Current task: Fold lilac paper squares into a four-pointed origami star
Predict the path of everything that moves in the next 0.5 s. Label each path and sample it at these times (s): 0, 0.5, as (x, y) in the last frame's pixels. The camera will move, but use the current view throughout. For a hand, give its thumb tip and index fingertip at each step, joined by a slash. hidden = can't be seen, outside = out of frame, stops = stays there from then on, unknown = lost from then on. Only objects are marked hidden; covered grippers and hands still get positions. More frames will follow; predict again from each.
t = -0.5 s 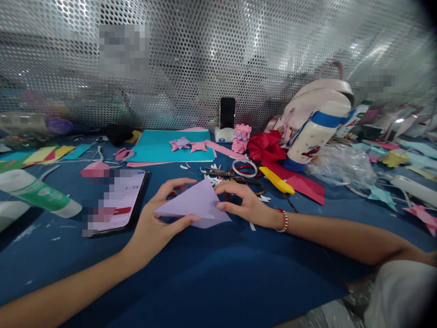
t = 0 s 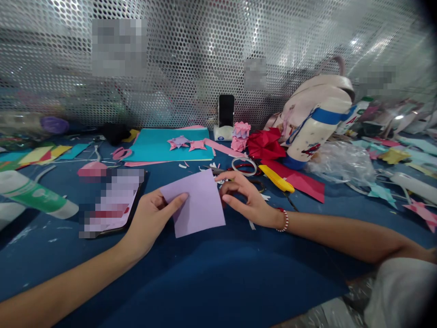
lilac paper square: (196, 203) (197, 192)

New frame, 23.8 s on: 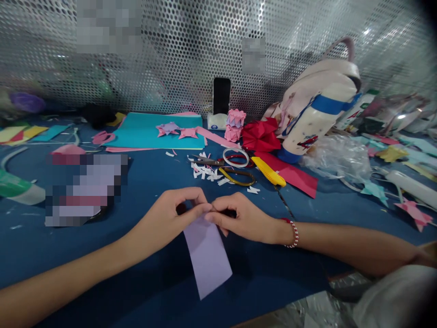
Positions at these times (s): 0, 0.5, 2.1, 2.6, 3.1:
lilac paper square: (207, 253) (194, 208) (202, 201) (209, 216) (209, 194)
left hand: (213, 203)/(201, 218) (193, 173)/(179, 189) unknown
right hand: (191, 219)/(224, 232) (194, 206)/(225, 221) (200, 214)/(223, 208) (196, 231)/(216, 219) (214, 188)/(227, 192)

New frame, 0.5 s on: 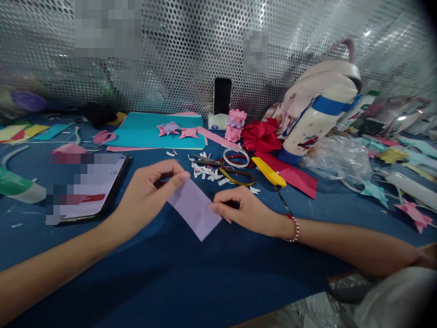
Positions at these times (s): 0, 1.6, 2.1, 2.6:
lilac paper square: (194, 208) (202, 201) (209, 215) (210, 194)
right hand: (194, 206)/(225, 221) (201, 214)/(223, 208) (196, 230)/(216, 218) (214, 188)/(227, 191)

